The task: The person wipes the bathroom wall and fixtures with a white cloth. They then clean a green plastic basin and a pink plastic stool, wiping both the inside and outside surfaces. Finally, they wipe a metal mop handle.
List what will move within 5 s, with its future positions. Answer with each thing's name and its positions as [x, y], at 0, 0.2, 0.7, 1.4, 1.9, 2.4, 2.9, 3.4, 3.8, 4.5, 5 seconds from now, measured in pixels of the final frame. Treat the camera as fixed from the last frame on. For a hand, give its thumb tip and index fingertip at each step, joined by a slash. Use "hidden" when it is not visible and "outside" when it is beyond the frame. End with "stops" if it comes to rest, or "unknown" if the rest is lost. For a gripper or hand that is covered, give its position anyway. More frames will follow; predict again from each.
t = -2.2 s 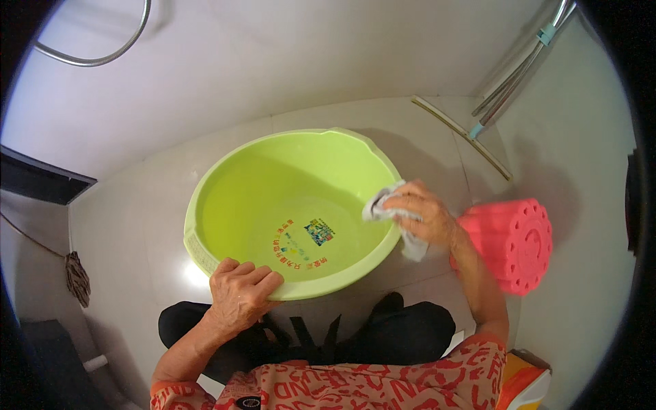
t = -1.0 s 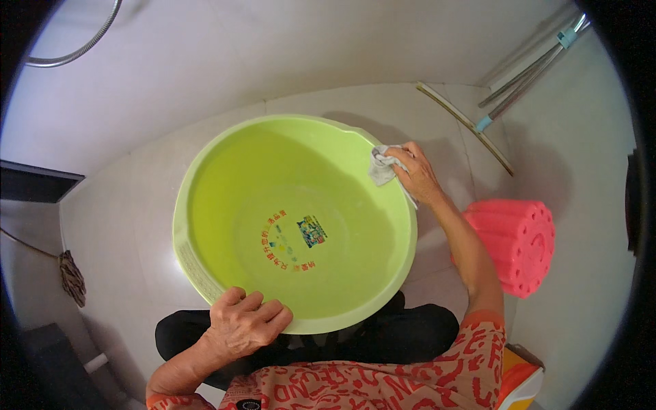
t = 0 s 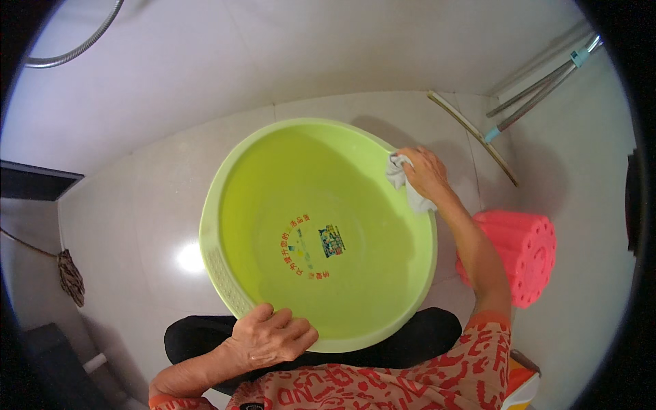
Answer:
green plastic basin: [318, 235] [314, 233] [312, 235] [312, 240] [317, 236] [307, 270] [297, 270] [296, 264] [294, 254] [294, 245] [293, 253]
white cloth: [404, 178] [373, 155] [377, 177] [392, 246] [381, 290] [338, 346] [284, 346] [313, 345] [275, 353] [275, 329] [292, 356]
left hand: [295, 333]/[292, 335] [293, 332]/[289, 335] [290, 336]/[286, 338] [281, 335]/[277, 336] [261, 363]/[218, 322] [221, 321]/[232, 308] [215, 316]/[226, 304] [208, 305]/[223, 292] [200, 299]/[215, 287] [215, 296]/[234, 285] [213, 294]/[231, 282]
right hand: [407, 163]/[400, 156] [372, 136]/[368, 131] [389, 191]/[378, 189] [399, 249]/[392, 244] [390, 291]/[382, 290] [333, 356]/[316, 336] [284, 352]/[273, 331] [330, 368]/[309, 353] [270, 369]/[264, 347] [285, 361]/[280, 343] [269, 344]/[270, 323]

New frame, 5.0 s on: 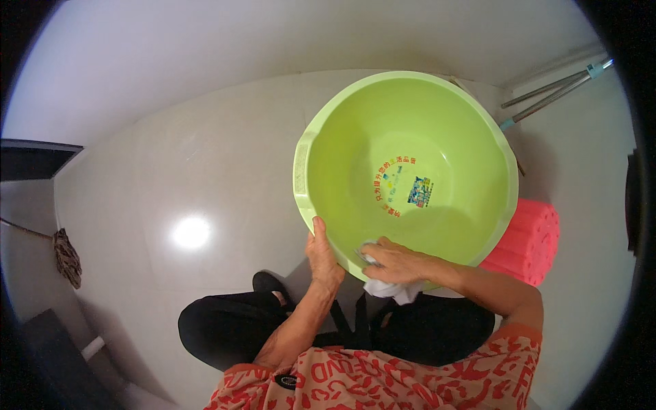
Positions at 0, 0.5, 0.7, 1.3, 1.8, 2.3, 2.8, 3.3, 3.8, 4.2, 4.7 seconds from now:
green plastic basin: [406, 181] [405, 180] [408, 180] [414, 179] [412, 183] [412, 182] [416, 177] [418, 173] [418, 170] [416, 166] [420, 171]
white cloth: [387, 284] [320, 157] [303, 161] [328, 104] [447, 85] [341, 131] [378, 199] [331, 203] [414, 90] [331, 145] [366, 81]
left hand: [315, 218]/[325, 212] [317, 220]/[328, 219] [321, 221]/[330, 218] [324, 215]/[335, 217] [329, 213]/[337, 213] [313, 215]/[335, 212] [301, 181]/[306, 182] [317, 163]/[319, 165] [324, 164]/[321, 169] stops
right hand: [368, 271]/[365, 252] [322, 148]/[333, 124] [314, 187]/[306, 161] [335, 124]/[322, 107] [440, 97]/[447, 76] [336, 147]/[347, 109] [376, 182]/[365, 168] [329, 183]/[320, 168] [430, 91]/[426, 92] [339, 134]/[344, 115] [367, 109]/[359, 95]

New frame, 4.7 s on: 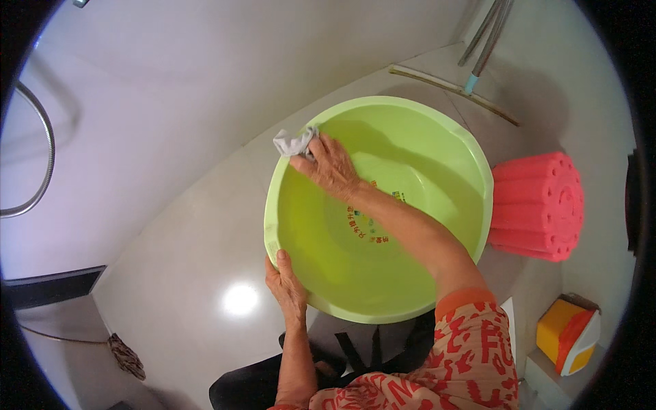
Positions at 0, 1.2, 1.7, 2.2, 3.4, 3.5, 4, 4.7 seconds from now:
green plastic basin: [379, 209] [378, 211] [381, 210] [379, 209] [332, 198] [304, 187] [259, 182] [298, 162]
white cloth: [295, 143] [386, 304] [441, 263] [467, 179] [448, 223] [415, 231] [542, 194] [558, 201]
pink plastic stool: [537, 206] [537, 206] [537, 206] [537, 206] [537, 206] [537, 206] [531, 192] [522, 199]
left hand: [279, 250]/[286, 246] [277, 252]/[289, 248] [280, 254]/[289, 249] [283, 258]/[290, 249] [265, 268]/[256, 260] [249, 265]/[244, 253] [213, 246]/[188, 261] [487, 177]/[494, 157]
right hand: [310, 167]/[292, 163] [373, 297]/[359, 286] [441, 267]/[430, 257] [475, 162]/[478, 145] [456, 193]/[442, 189] [418, 203]/[408, 196] [542, 197]/[553, 181] [563, 197]/[571, 188]

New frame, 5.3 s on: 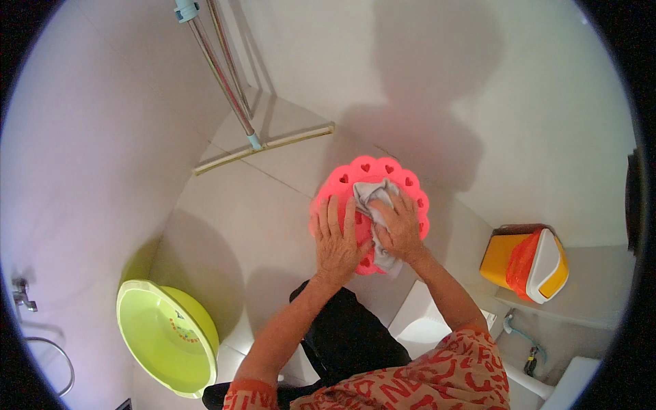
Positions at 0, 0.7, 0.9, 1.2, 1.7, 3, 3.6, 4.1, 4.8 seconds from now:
white cloth: [377, 213] [342, 208] [370, 175] [403, 189] [357, 202] [377, 192] [333, 257] [322, 207] [379, 203]
pink plastic stool: [371, 212] [376, 214] [372, 216] [366, 216] [372, 212] [348, 218] [345, 220] [350, 224] [344, 224]
left hand: [370, 241]/[353, 202] [374, 248]/[319, 203] [376, 248]/[317, 204] [374, 248]/[314, 205] [360, 245]/[313, 202] [317, 220]/[299, 200] [289, 224]/[275, 218] [316, 240]/[290, 236] [310, 238]/[291, 237]
right hand: [378, 221]/[374, 197] [350, 223]/[336, 206] [372, 188]/[368, 168] [404, 190]/[410, 167] [369, 212]/[362, 192] [382, 179]/[389, 159] [344, 267]/[331, 256] [323, 200]/[314, 181] [386, 204]/[383, 183]

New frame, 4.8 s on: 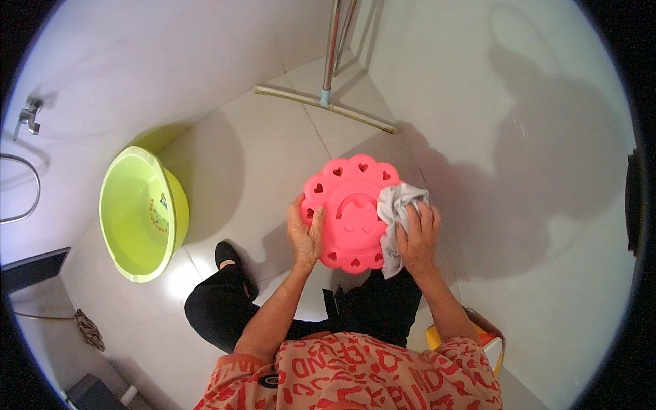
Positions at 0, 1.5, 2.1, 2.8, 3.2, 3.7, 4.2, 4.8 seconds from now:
white cloth: [396, 217] [379, 185] [354, 178] [373, 169] [391, 217] [410, 194] [400, 222] [401, 208]
pink plastic stool: [356, 214] [354, 215] [361, 218] [369, 219] [373, 217] [386, 225] [381, 220] [371, 223]
right hand: [401, 222]/[410, 204] [387, 161]/[388, 150] [357, 205]/[356, 186] [381, 180]/[381, 165] [397, 222]/[402, 205] [408, 172]/[403, 168] [409, 227]/[415, 212] [403, 218]/[411, 204]

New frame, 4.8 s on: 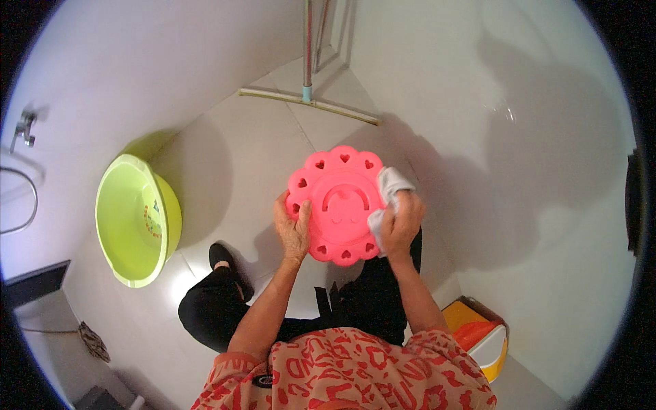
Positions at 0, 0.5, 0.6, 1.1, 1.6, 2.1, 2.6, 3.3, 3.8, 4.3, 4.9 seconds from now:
white cloth: [386, 197] [312, 186] [307, 181] [330, 204] [304, 212] [315, 197] [307, 250] [308, 190] [327, 195] [313, 184] [305, 197]
pink plastic stool: [341, 205] [321, 216] [318, 217] [274, 245] [274, 245] [274, 245] [274, 245] [334, 212] [331, 212] [327, 211] [326, 209]
left hand: [307, 201]/[292, 192] [292, 203]/[299, 192] [288, 202]/[300, 191] [302, 201]/[298, 198] [282, 210]/[282, 205] [295, 221]/[286, 221] [234, 190]/[261, 166] [316, 214]/[309, 196] [329, 175]/[317, 173] [309, 168]/[317, 172] [300, 182]/[308, 177]
right hand: [390, 207]/[396, 192] [324, 184]/[319, 167] [318, 181]/[312, 163] [343, 211]/[347, 181] [349, 191]/[343, 177] [347, 175]/[338, 162] [331, 222]/[307, 218] [359, 186]/[360, 162] [356, 196]/[359, 165] stops

